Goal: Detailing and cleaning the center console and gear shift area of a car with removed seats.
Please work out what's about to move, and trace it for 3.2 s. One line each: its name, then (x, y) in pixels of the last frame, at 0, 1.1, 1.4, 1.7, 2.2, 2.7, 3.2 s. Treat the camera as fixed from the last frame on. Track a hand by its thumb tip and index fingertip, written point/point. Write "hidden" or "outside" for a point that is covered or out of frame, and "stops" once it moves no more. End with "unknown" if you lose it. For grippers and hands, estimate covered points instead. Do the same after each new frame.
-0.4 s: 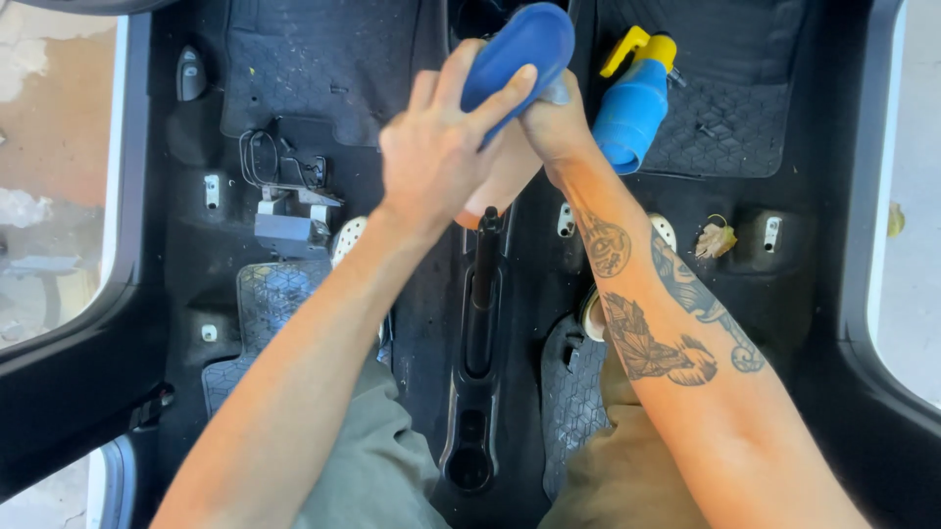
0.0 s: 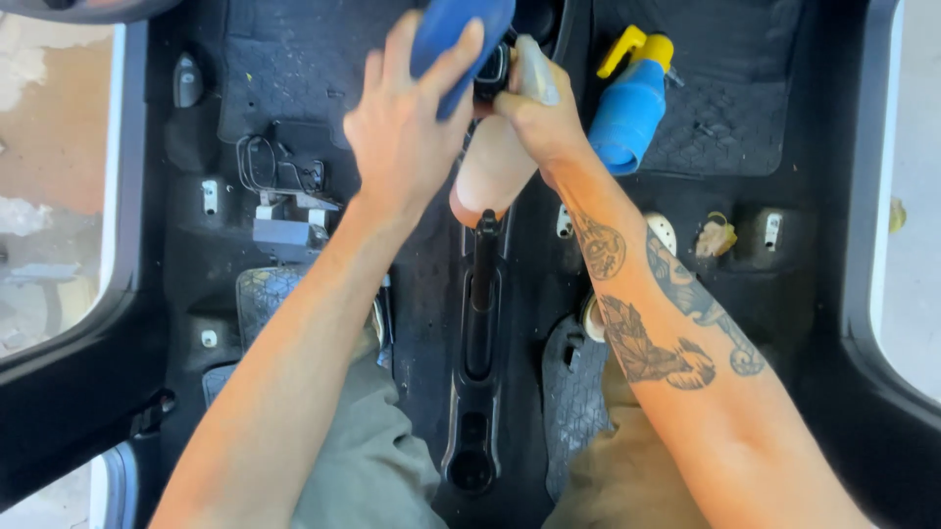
blue scrub brush: (460, 44) (470, 49) (475, 53) (471, 55) (469, 52) (287, 234) hidden
translucent spray bottle with orange liquid: (503, 144) (499, 152) (499, 145) (497, 145) (504, 142) (586, 171) (550, 203)
left hand: (471, 91)/(479, 29) (477, 93)/(491, 31) (488, 98)/(500, 37) (474, 107)/(490, 41) (480, 110)/(489, 39) (317, 260)/(283, 223) (372, 303)/(390, 286)
right hand: (495, 100)/(498, 69) (487, 103)/(486, 64) (493, 95)/(493, 60) (489, 94)/(495, 61) (500, 97)/(502, 72) (564, 133)/(566, 86) (536, 120)/(533, 139)

